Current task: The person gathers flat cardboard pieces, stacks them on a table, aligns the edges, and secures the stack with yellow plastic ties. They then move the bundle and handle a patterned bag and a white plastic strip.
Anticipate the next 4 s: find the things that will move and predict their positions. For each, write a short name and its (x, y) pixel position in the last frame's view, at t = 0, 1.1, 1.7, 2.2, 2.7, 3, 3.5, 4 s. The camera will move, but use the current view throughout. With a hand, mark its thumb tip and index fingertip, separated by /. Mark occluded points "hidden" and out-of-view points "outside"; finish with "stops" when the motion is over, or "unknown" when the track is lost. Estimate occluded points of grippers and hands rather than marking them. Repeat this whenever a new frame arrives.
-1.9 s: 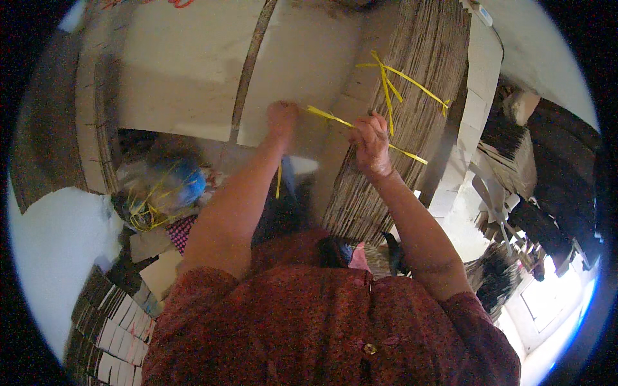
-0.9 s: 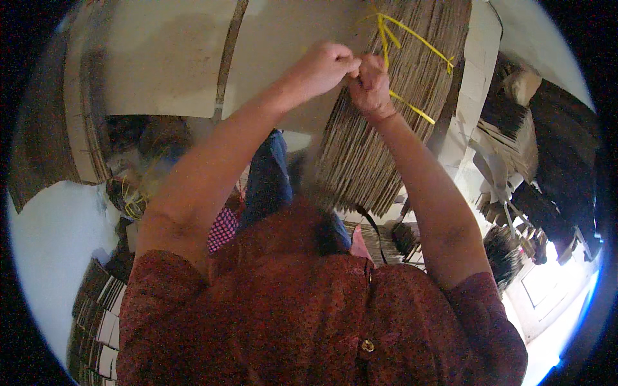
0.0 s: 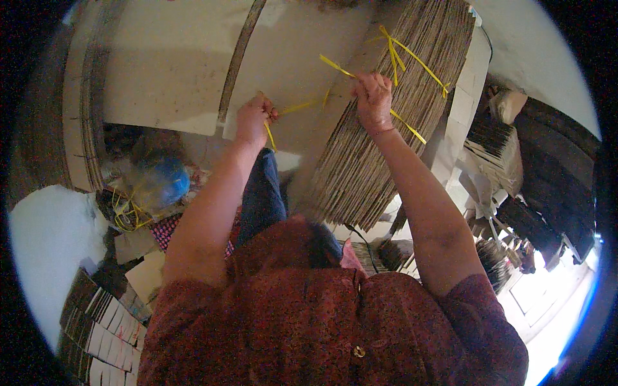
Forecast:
yellow plastic tie: (377, 98) (380, 114) (381, 116) (409, 78) (459, 76) (393, 103) (390, 103) (381, 109)
left hand: (261, 93)/(265, 104) (272, 55)/(279, 64) (283, 29)/(290, 37) (357, 90)/(361, 102) (351, 91)/(356, 102) (358, 99)/(350, 107) (340, 43)/(346, 57) (330, 91)/(332, 96)
right hand: (357, 83)/(354, 76) (353, 94)/(353, 90) (355, 96)/(355, 92) (421, 95)/(417, 91) (465, 95)/(459, 88) (350, 85)/(352, 76) (341, 97)/(344, 91) (342, 98)/(341, 94)

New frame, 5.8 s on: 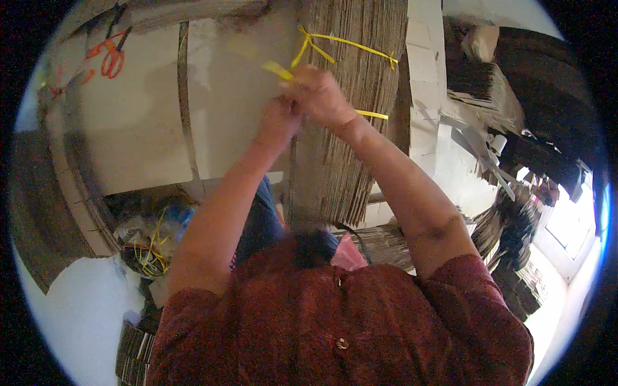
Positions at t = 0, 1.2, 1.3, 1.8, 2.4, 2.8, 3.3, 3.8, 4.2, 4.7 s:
bundle of flat cardboard pieces: (350, 82) (350, 82) (350, 82) (350, 82) (350, 82) (344, 76) (439, 56) hidden hidden hidden
yellow plastic tie: (357, 112) (297, 96) (296, 98) (322, 105) (325, 108) (330, 112) (356, 139) (489, 249) (525, 286) (545, 268)
left hand: (299, 100)/(294, 106) (282, 106)/(281, 110) (285, 106)/(283, 105) (285, 99)/(289, 96) (281, 97)/(281, 96) (293, 74)/(275, 73) (312, 72)/(282, 59) unknown
right hand: (296, 82)/(295, 85) (294, 106)/(291, 106) (294, 106)/(291, 105) (293, 93)/(297, 89) (313, 119)/(315, 114) (377, 97)/(381, 95) (419, 144)/(427, 129) (499, 286)/(513, 228) (518, 304)/(528, 254) (535, 285)/(541, 242)

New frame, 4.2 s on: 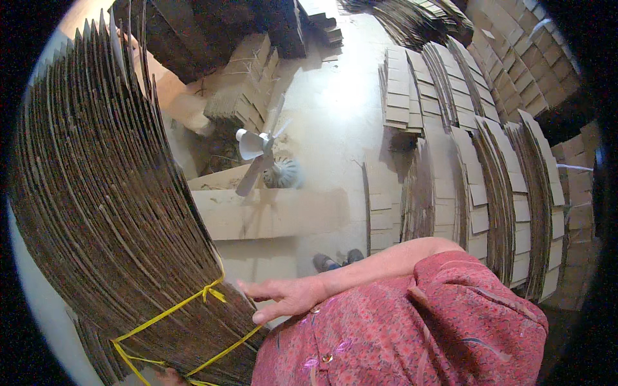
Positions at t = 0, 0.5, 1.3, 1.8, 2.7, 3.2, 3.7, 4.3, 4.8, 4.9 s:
bundle of flat cardboard pieces: (121, 232) (117, 183) (124, 93) (169, 55) (222, 13) (230, 24) (227, 40) (233, 57) (228, 60) (225, 62)
yellow plastic tie: (224, 351) (216, 315) (220, 226) (231, 119) (216, 32) (225, 38) (222, 53) (235, 70) (228, 67) (224, 59)
left hand: (164, 357)/(154, 355) (156, 328)/(146, 323) (139, 271)/(120, 282) (145, 158)/(128, 174) (181, 29)/(169, 40) (205, 31)/(192, 42) (206, 46)/(202, 52) (224, 69)/(210, 66) (220, 61)/(208, 62) (216, 53)/(210, 58)
right hand: (256, 319)/(233, 294) (250, 267)/(226, 250) (265, 118)/(229, 140) (259, 61)/(238, 83) (248, 20)/(243, 36) (247, 29)/(249, 42) (240, 38)/(240, 52) (241, 52)/(239, 62) (247, 52)/(249, 60) (255, 51)/(256, 57)

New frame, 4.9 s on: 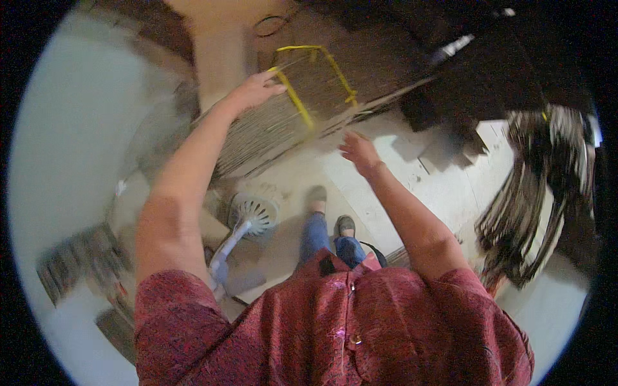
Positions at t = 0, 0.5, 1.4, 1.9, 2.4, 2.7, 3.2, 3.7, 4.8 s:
left hand: (284, 89)/(279, 71) (165, 316)/(165, 305) (300, 362)/(306, 358) (330, 346)/(332, 341) (323, 362)/(326, 357) (332, 357)/(334, 353) (276, 370)/(279, 366) (245, 379)/(248, 374) (237, 365)/(237, 358)
right hand: (349, 133)/(345, 132) (383, 238)/(385, 235) (312, 272)/(313, 263) (282, 302)/(279, 291) (239, 307)/(239, 296) (230, 312)/(230, 302) (204, 315)/(205, 307) (191, 328)/(192, 322) (215, 361)/(215, 365)

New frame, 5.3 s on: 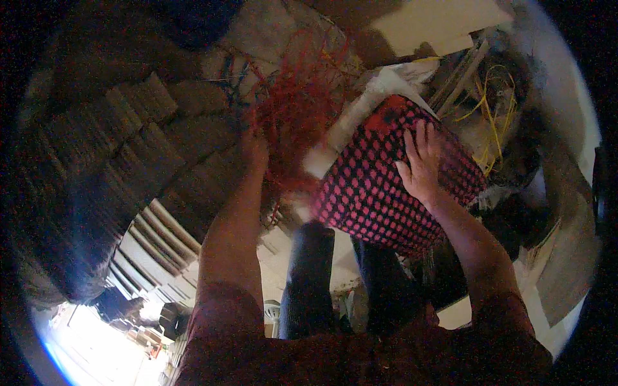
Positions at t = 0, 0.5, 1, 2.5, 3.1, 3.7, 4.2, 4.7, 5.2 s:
tangled bunch of red and white plastic strips: (299, 106) (304, 100) (289, 109) (266, 158) (303, 303) (276, 338) (250, 322) (255, 321) (161, 241)
white plastic strip: hidden hidden hidden hidden hidden hidden (444, 302) (423, 308) (556, 330)
left hand: (264, 123)/(261, 121) (324, 116)/(311, 111) (300, 110)/(286, 109) (232, 151)/(249, 138) (261, 210)/(277, 177) (254, 252)/(271, 207) (224, 251)/(245, 203) (230, 259)/(249, 209) (168, 207)/(173, 170)

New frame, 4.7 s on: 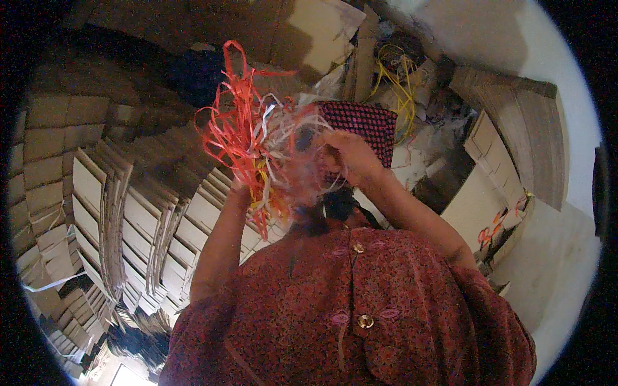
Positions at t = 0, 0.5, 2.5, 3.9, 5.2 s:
tangled bunch of red and white plastic strips: (263, 150) (231, 145) hidden hidden hidden
white plastic strip: (323, 140) (376, 102) (452, 256) (454, 320) (430, 339)
left hand: (254, 150)/(258, 144) (226, 152)/(224, 143) (443, 265)/(439, 260) (460, 309)/(458, 307) (452, 299)/(452, 296)
right hand: (323, 138)/(325, 145) (481, 96)/(470, 99) (450, 260)/(447, 241) (446, 340)/(449, 336) (406, 364)/(409, 360)

